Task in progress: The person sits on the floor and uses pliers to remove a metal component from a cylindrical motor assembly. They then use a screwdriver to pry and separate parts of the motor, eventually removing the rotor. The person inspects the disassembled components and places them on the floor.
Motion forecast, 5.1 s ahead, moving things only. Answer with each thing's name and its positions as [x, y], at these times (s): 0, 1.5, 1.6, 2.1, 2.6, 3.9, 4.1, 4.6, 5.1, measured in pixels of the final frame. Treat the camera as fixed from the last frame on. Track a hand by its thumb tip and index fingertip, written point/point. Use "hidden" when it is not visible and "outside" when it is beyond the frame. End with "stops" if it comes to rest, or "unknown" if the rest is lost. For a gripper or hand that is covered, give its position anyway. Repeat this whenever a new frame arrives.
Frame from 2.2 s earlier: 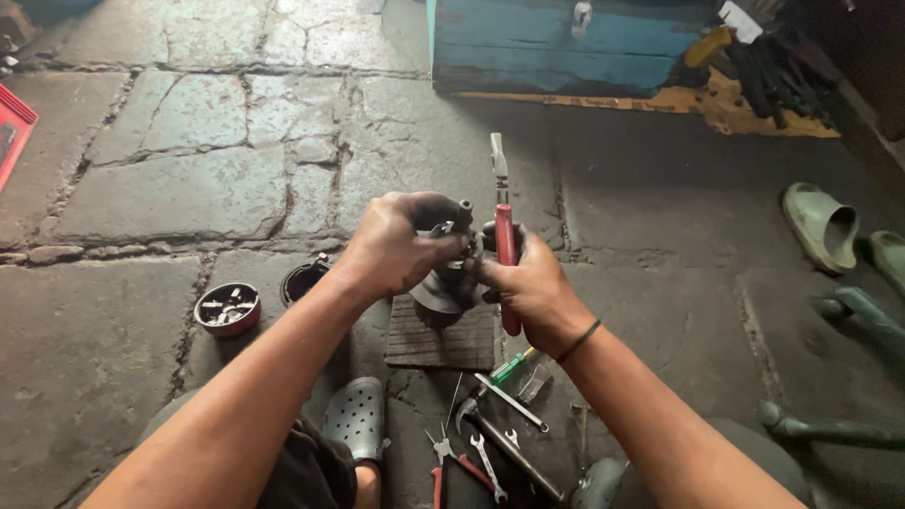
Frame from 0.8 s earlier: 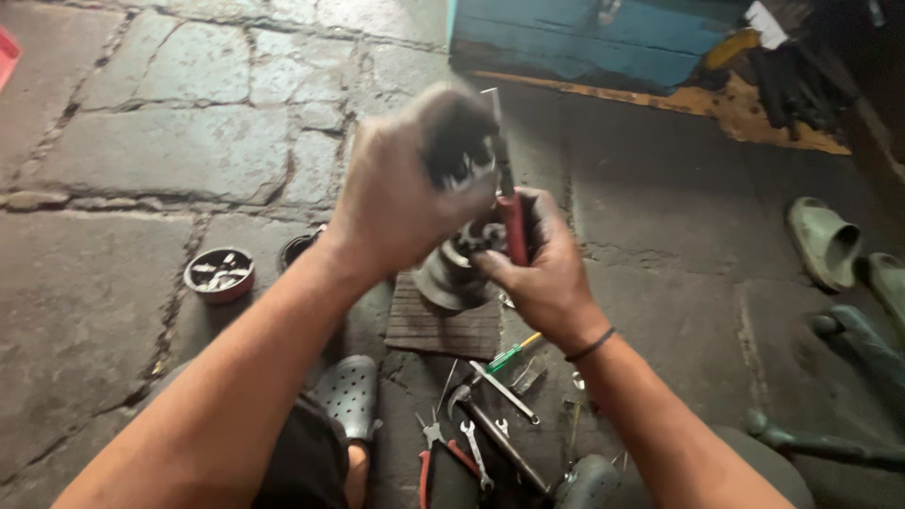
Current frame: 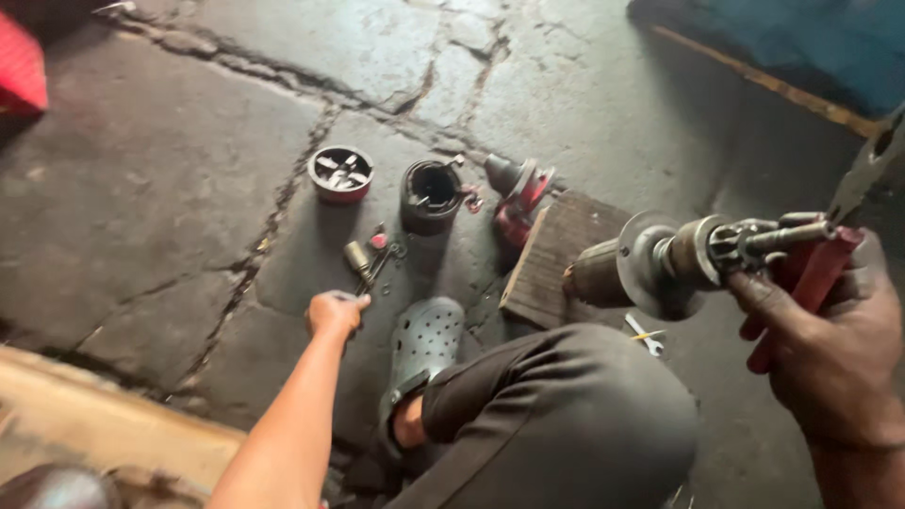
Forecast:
red-handled combination pliers: [837, 247] [810, 241] [814, 230] [774, 269] [701, 291] [706, 285] [714, 284] [713, 282] [722, 283]
motor rotor with shaft: [622, 273] [660, 306] [659, 303] [638, 309] [614, 295] [634, 265] [638, 263] [620, 265] [614, 266]
pinion gear drive: [711, 252] [722, 255] [718, 240] [732, 240] [771, 225] outside [849, 137] [618, 54] [334, 285]
round metal plate: [656, 264] [677, 294] [676, 287] [646, 282] [630, 276] [628, 269] [631, 268] [633, 256] [648, 254]
left hand: [370, 292]/[359, 298] [693, 307]/[708, 227] [696, 307]/[703, 225] [730, 300]/[724, 228] [768, 298]/[784, 202] outside outside/[895, 86] [677, 6]/[621, 22] [333, 258]/[325, 279]
right hand: [742, 269]/[786, 239] [738, 287]/[766, 234] [740, 280]/[754, 230] [746, 258]/[727, 258] [668, 282]/[663, 281] [658, 282]/[660, 284] [664, 280]/[664, 276] [666, 272]/[667, 273] [683, 272]/[687, 272]

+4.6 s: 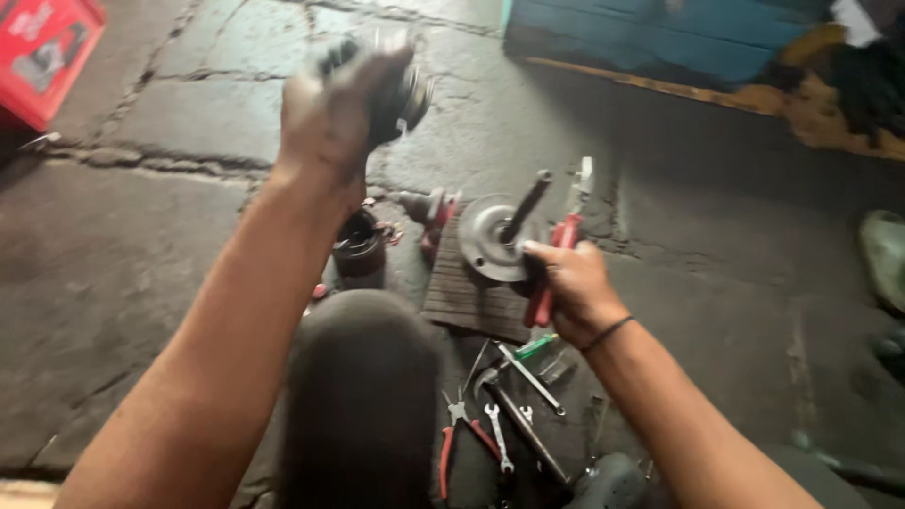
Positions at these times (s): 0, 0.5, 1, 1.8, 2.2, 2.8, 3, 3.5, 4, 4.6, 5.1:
red-handled combination pliers: [566, 240] [574, 239] [571, 222] [561, 249] [560, 250] [561, 254] [558, 253] [562, 252] stops
pinion gear drive: [382, 92] [289, 343] [276, 349] hidden hidden hidden hidden hidden hidden hidden hidden
round metal plate: [502, 238] [518, 234] [520, 225] [505, 250] [500, 250] [501, 253] [497, 252] [501, 248] stops
left hand: [399, 56]/[379, 73] [283, 319]/[281, 340] [298, 346]/[257, 343] [607, 203]/[531, 163] [576, 162]/[536, 191] [556, 187]/[556, 188] [554, 190]/[559, 185] [560, 177]/[547, 186] [564, 174]/[545, 186] [567, 176]/[527, 200] [570, 178]/[525, 196]
right hand: [529, 242]/[533, 244] [544, 239]/[549, 240] [545, 229]/[550, 229] [529, 251]/[534, 255] [522, 253]/[528, 264] [523, 257]/[531, 271] [521, 256]/[528, 270] [528, 252]/[531, 261] [531, 255]/[535, 257] stops

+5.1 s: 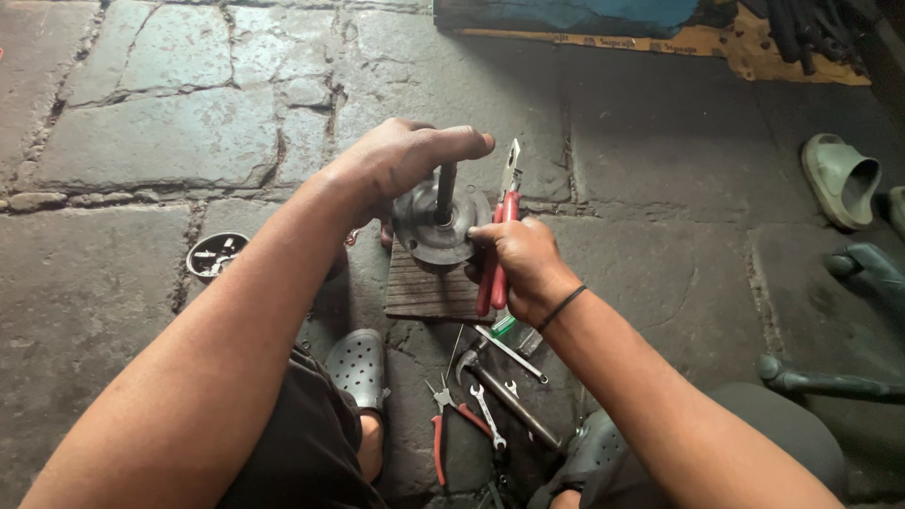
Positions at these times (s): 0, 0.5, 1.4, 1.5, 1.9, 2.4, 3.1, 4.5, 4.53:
red-handled combination pliers: [505, 219] [505, 217] [504, 213] [505, 213] [517, 187] [560, 145] [583, 242] [510, 289] [502, 296]
motor rotor with shaft: [441, 228] [442, 226] [440, 224] [441, 224] [438, 241] [447, 243] [401, 229] [416, 214] [416, 214]
round metal plate: [441, 225] [442, 224] [440, 220] [441, 218] [447, 193] [490, 95] [521, 244] [472, 306] [464, 312]
left hand: [480, 143]/[449, 170] [484, 143]/[448, 164] [484, 142]/[449, 157] [483, 143]/[447, 160] [481, 130]/[446, 114] [392, 87]/[484, 154] [258, 86]/[294, 128] [389, 53]/[393, 101] [400, 55]/[395, 116]
right hand: [474, 229]/[481, 229] [474, 228]/[482, 225] [474, 225]/[481, 225] [476, 223]/[483, 224] [482, 203]/[488, 199] [539, 137]/[547, 120] [545, 248]/[544, 246] [494, 303]/[498, 304] [488, 311]/[491, 313]

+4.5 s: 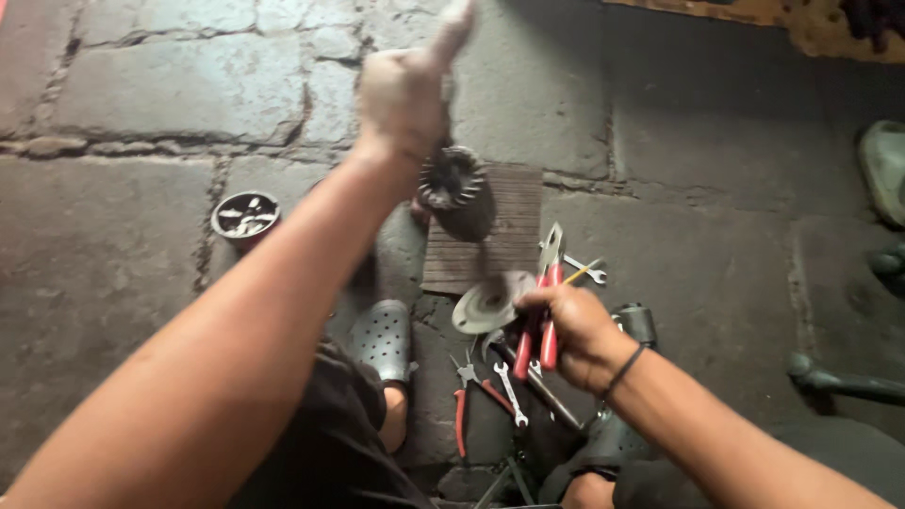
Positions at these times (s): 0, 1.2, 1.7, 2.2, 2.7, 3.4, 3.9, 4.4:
red-handled combination pliers: [544, 294] [281, 291] [326, 292] [340, 253] [449, 294] stops
motor rotor with shaft: [458, 195] hidden hidden [481, 166] [562, 165] [566, 215] [508, 282] [524, 278]
round metal plate: [492, 301] [348, 338] [333, 352] [333, 352] [333, 352] [333, 352] [333, 352] hidden
right hand: [517, 302]/[520, 304] [365, 331]/[369, 324] [394, 320]/[398, 316] [413, 303]/[420, 270] [499, 384]/[506, 358] [613, 262]/[620, 250] [520, 252]/[477, 294] [521, 296]/[500, 289]

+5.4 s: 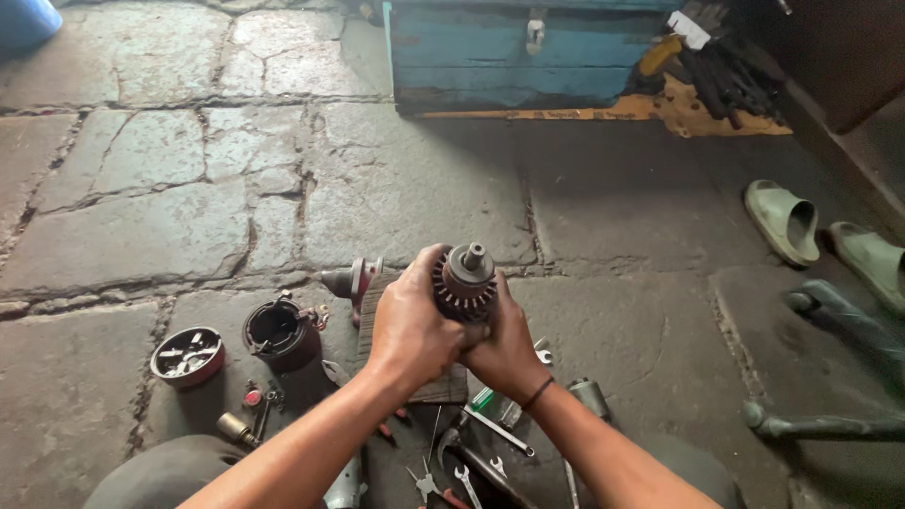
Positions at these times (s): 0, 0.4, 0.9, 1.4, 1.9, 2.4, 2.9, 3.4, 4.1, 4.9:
motor rotor with shaft: [465, 287] [458, 290] [449, 288] [445, 283] [441, 282] [443, 277] [439, 288] [459, 290] [438, 280] hidden
left hand: [481, 328]/[445, 248] [477, 326]/[443, 256] [471, 309]/[453, 240] [481, 276]/[442, 235] [477, 257]/[457, 251] [475, 271]/[460, 244] [469, 286]/[460, 258] [487, 276]/[461, 252] [460, 262]/[438, 232] unknown
right hand: [435, 339]/[461, 272] [434, 342]/[464, 275] [423, 347]/[468, 265] [419, 340]/[459, 251] [424, 356]/[460, 252] [432, 347]/[463, 265] [422, 355]/[453, 265] [415, 334]/[453, 261] [408, 331]/[465, 242] unknown

